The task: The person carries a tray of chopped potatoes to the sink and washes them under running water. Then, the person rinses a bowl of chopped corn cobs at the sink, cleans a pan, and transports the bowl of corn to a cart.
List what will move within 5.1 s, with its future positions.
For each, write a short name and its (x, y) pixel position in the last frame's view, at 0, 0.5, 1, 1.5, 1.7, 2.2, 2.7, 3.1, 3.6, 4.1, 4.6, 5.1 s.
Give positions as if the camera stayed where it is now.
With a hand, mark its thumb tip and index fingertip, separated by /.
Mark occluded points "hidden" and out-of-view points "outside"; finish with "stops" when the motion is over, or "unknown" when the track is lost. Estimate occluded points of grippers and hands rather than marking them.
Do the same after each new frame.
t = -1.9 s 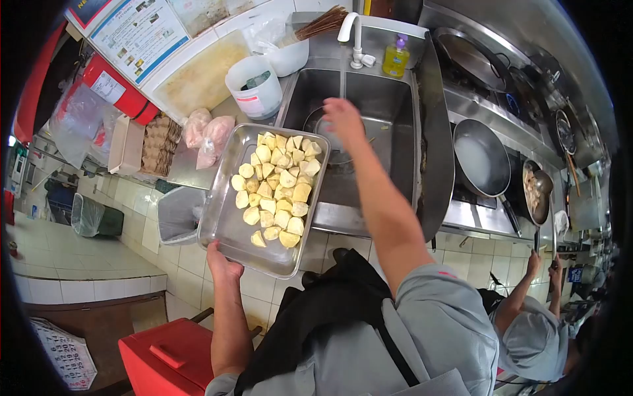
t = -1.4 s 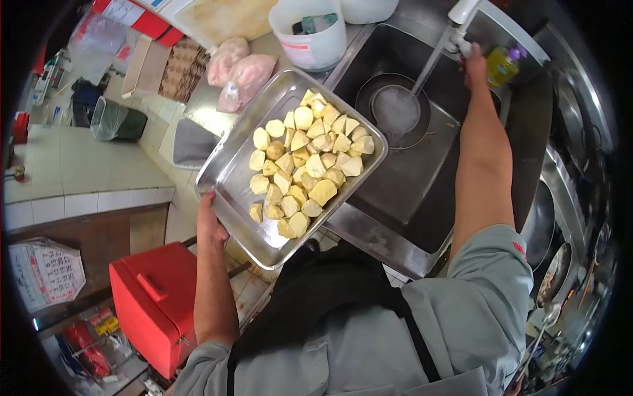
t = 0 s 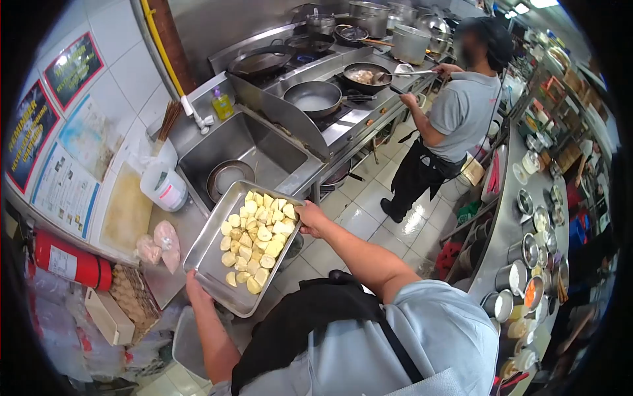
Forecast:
metal tray of chopped potatoes: (245, 247) (241, 239) (241, 243) (240, 244) (239, 246) (241, 242) (245, 242) (257, 219) (345, 92) (365, 67) (385, 46) (391, 60)
left hand: (190, 269)/(200, 265) (194, 268)/(200, 261) (197, 274)/(199, 275) (195, 274)/(195, 275) (190, 272)/(181, 277) (235, 261)/(229, 251) (224, 286)/(220, 279) (209, 278)/(211, 272) (285, 140)/(283, 138) (329, 84)/(329, 83) (354, 56)/(355, 57) (382, 41)/(383, 44)
right hand: (291, 206)/(290, 205) (288, 204)/(290, 209) (288, 198)/(292, 203) (289, 199)/(291, 204) (290, 199)/(291, 203) (290, 198)/(290, 204) (293, 204)/(289, 195) (312, 179)/(306, 170) (373, 70)/(366, 78) (409, 48)/(405, 51) (429, 60)/(428, 65) (435, 74)/(434, 77)

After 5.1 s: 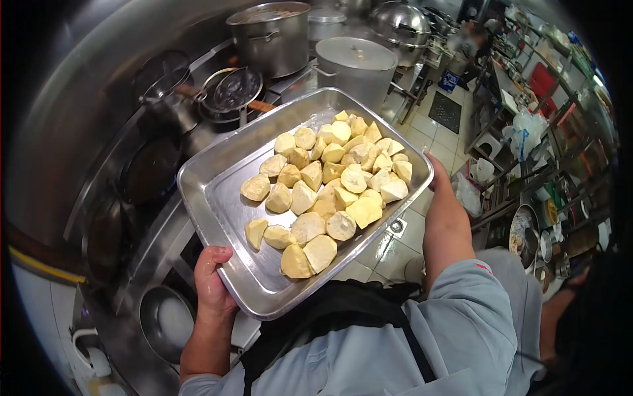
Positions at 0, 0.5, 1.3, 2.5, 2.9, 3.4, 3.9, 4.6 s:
metal tray of chopped potatoes: (305, 198) (404, 151) (456, 114) (466, 174) stops
left hand: (223, 251)/(239, 236) (387, 153)/(393, 154) (431, 97)/(432, 99) (467, 140)/(470, 136) (436, 129)/(435, 129) (422, 89)/(419, 93) (455, 72)/(449, 73) (462, 88)/(460, 88)
right hand: (424, 153)/(420, 156) (493, 139)/(473, 134) (489, 129)/(488, 124) (459, 192)/(461, 197) (451, 200)/(450, 200) (462, 147)/(462, 149) (473, 99)/(472, 101) (496, 159)/(494, 163)

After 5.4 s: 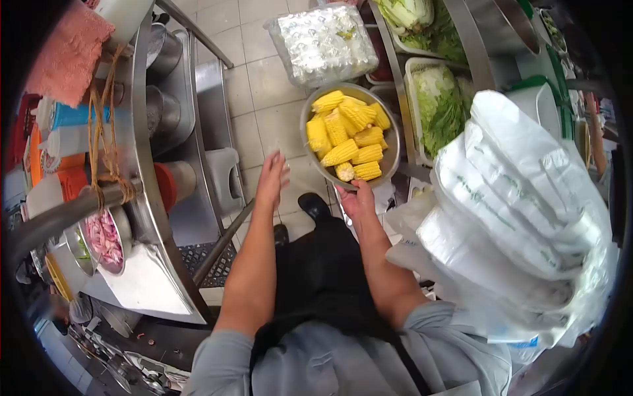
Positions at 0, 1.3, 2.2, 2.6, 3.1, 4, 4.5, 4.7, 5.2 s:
metal bowl of corn cobs: (350, 136) (494, 340) (542, 346) (550, 338) (545, 343) (552, 324) (562, 312) (565, 306) (562, 304)
left hand: (281, 160)/(278, 156) (483, 320)/(492, 306) (557, 308)/(558, 303) (567, 300)/(567, 296) (567, 307)/(566, 304) (571, 290)/(569, 289) (578, 285)/(577, 284) (578, 280)/(577, 276) (570, 283)/(569, 281)
right hand: (354, 182)/(351, 175) (481, 352)/(493, 341) (518, 366)/(524, 360) (524, 360)/(529, 354) (518, 363)/(522, 358) (529, 344)/(531, 340) (544, 329)/(545, 327) (548, 324)/(548, 322) (546, 316)/(542, 319)

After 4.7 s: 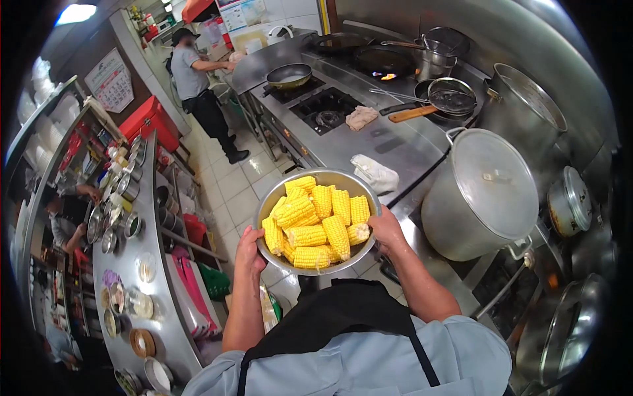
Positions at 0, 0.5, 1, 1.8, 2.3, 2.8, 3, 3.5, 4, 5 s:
metal bowl of corn cobs: (318, 222) (327, 160) (334, 152) stops
left hand: (263, 230)/(263, 220) (286, 153)/(288, 153) (296, 138)/(291, 141) (311, 179)/(310, 175) (267, 214)/(264, 215) (258, 216)/(258, 208) (288, 161)/(291, 147) (328, 132)/(328, 130) (279, 142)/(281, 148) (255, 134)/(274, 123)
right hand: (367, 220)/(364, 205) (358, 175)/(366, 169) (367, 167)/(378, 165) stops

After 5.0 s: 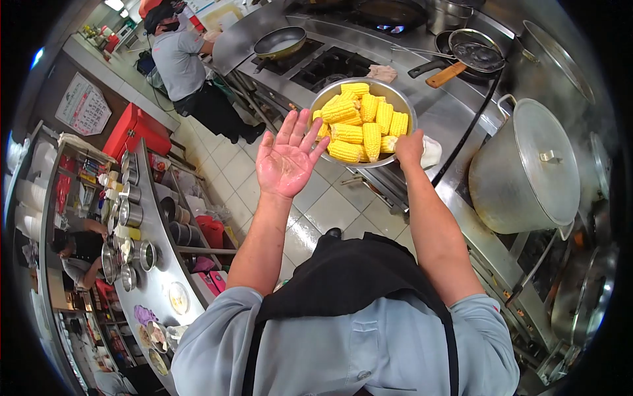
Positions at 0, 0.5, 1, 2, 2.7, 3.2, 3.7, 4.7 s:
left hand: (271, 130)/(295, 111) (246, 134)/(292, 114) (283, 137)/(293, 139) (308, 140)/(340, 138) (276, 152)/(335, 145) (277, 154)/(331, 148) (286, 154)/(336, 155) (289, 214)/(294, 227)
right hand: (406, 137)/(414, 133) (405, 139)/(417, 134) (379, 130)/(386, 125) (321, 137)/(322, 142) (329, 163)/(326, 162) (313, 179)/(315, 174) (313, 182)/(319, 177) (415, 260)/(421, 249)

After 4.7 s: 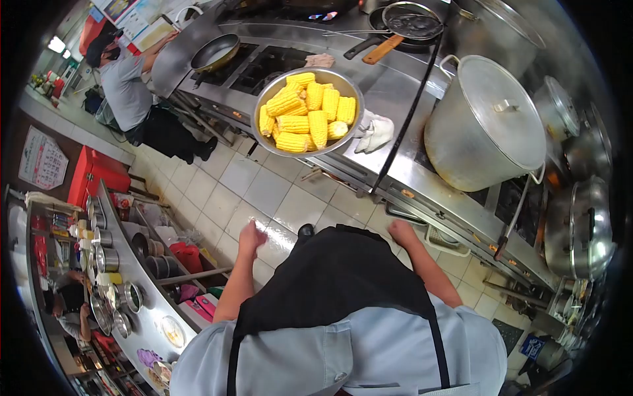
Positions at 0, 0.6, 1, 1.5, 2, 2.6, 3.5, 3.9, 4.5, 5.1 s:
white cloth: (374, 132) (374, 132) (368, 132) (415, 198) (579, 150) (506, 97) (524, 111) (507, 102) (505, 100) (510, 106)
large aluminum stockpot lid: (501, 111) (501, 111) (501, 111) (501, 111) (501, 111) (504, 108) (521, 122) (504, 113) stops
left hand: (255, 222)/(263, 233) (269, 239)/(261, 234) (284, 149)/(295, 150) (285, 147)/(297, 148) (282, 147)/(296, 152) (243, 223)/(251, 230) (260, 213)/(265, 220) (254, 234)/(259, 240) (272, 155)/(279, 156) (290, 157)/(286, 143)
right hand: (391, 237)/(394, 224) (405, 266)/(405, 269) (380, 142)/(379, 130) (435, 204)/(424, 196) (573, 157)/(577, 147) (519, 114)/(515, 97) (532, 125)/(529, 109) (514, 112)/(512, 99) (512, 109)/(510, 95) (360, 165)/(362, 164)

